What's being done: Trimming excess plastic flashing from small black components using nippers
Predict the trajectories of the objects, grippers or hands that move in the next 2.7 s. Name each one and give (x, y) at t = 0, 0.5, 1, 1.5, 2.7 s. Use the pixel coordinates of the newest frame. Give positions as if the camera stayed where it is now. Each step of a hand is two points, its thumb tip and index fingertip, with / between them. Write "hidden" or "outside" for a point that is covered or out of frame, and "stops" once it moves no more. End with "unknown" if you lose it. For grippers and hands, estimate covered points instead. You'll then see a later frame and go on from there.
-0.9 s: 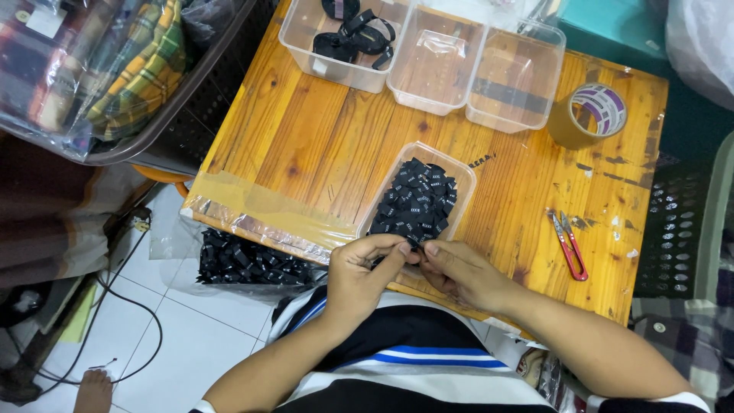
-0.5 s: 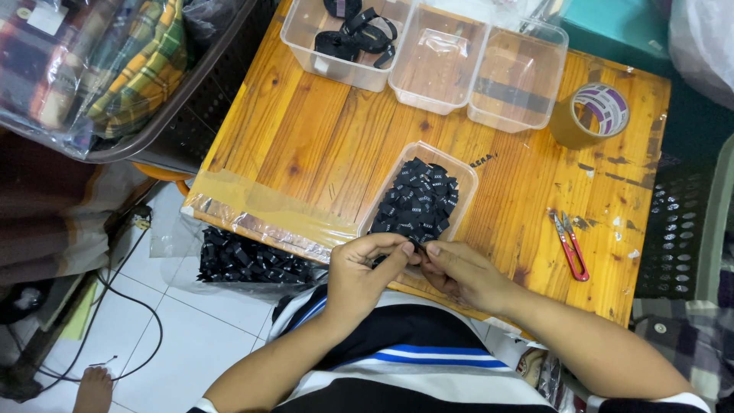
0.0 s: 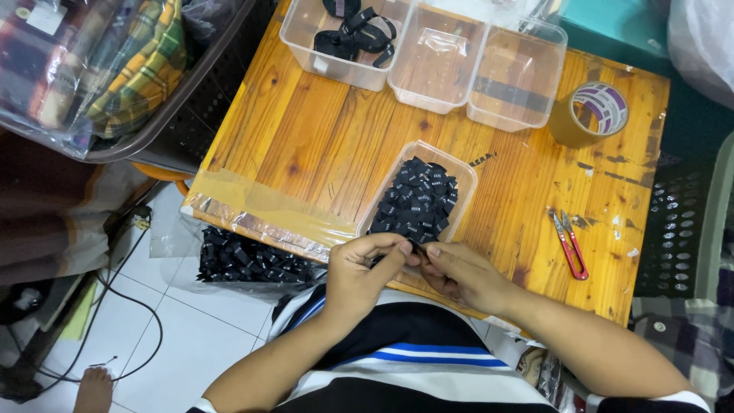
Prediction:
small black nippers: (429, 258) (432, 261) (432, 260) (457, 240) (435, 256)
right hand: (431, 242)/(440, 280) (431, 246)/(440, 281) (432, 244)/(437, 279) (426, 248)/(423, 242) (434, 240)/(439, 275)

